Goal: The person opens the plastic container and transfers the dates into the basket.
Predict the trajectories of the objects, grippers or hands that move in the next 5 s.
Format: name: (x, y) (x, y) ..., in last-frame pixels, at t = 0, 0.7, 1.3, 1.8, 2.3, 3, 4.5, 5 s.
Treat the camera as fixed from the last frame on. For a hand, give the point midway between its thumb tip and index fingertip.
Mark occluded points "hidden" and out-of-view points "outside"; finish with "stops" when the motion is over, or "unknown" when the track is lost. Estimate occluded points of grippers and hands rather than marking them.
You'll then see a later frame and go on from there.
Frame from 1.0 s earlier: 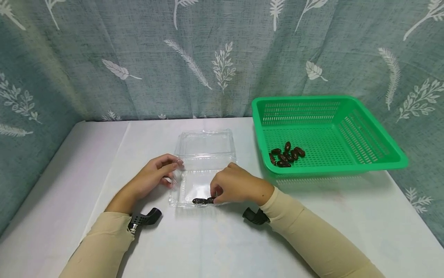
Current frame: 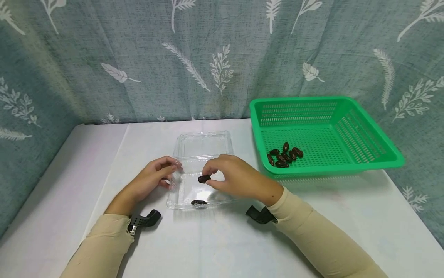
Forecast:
dark brown date: (204, 178) (230, 141) (263, 125) (271, 134) (267, 144) (268, 148) stops
right hand: (201, 180) (223, 144) (255, 127) (264, 135) (262, 143) (260, 141) (197, 176) (192, 186)

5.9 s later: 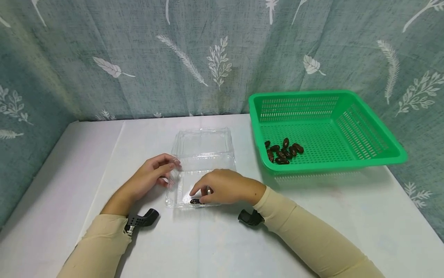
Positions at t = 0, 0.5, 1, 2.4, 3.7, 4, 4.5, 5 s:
dark brown date: (197, 202) (197, 202) (199, 201) (213, 159) (276, 131) (290, 134) (301, 135) (307, 147)
right hand: (191, 199) (192, 203) (195, 202) (205, 162) (268, 130) (279, 131) (293, 133) (296, 144)

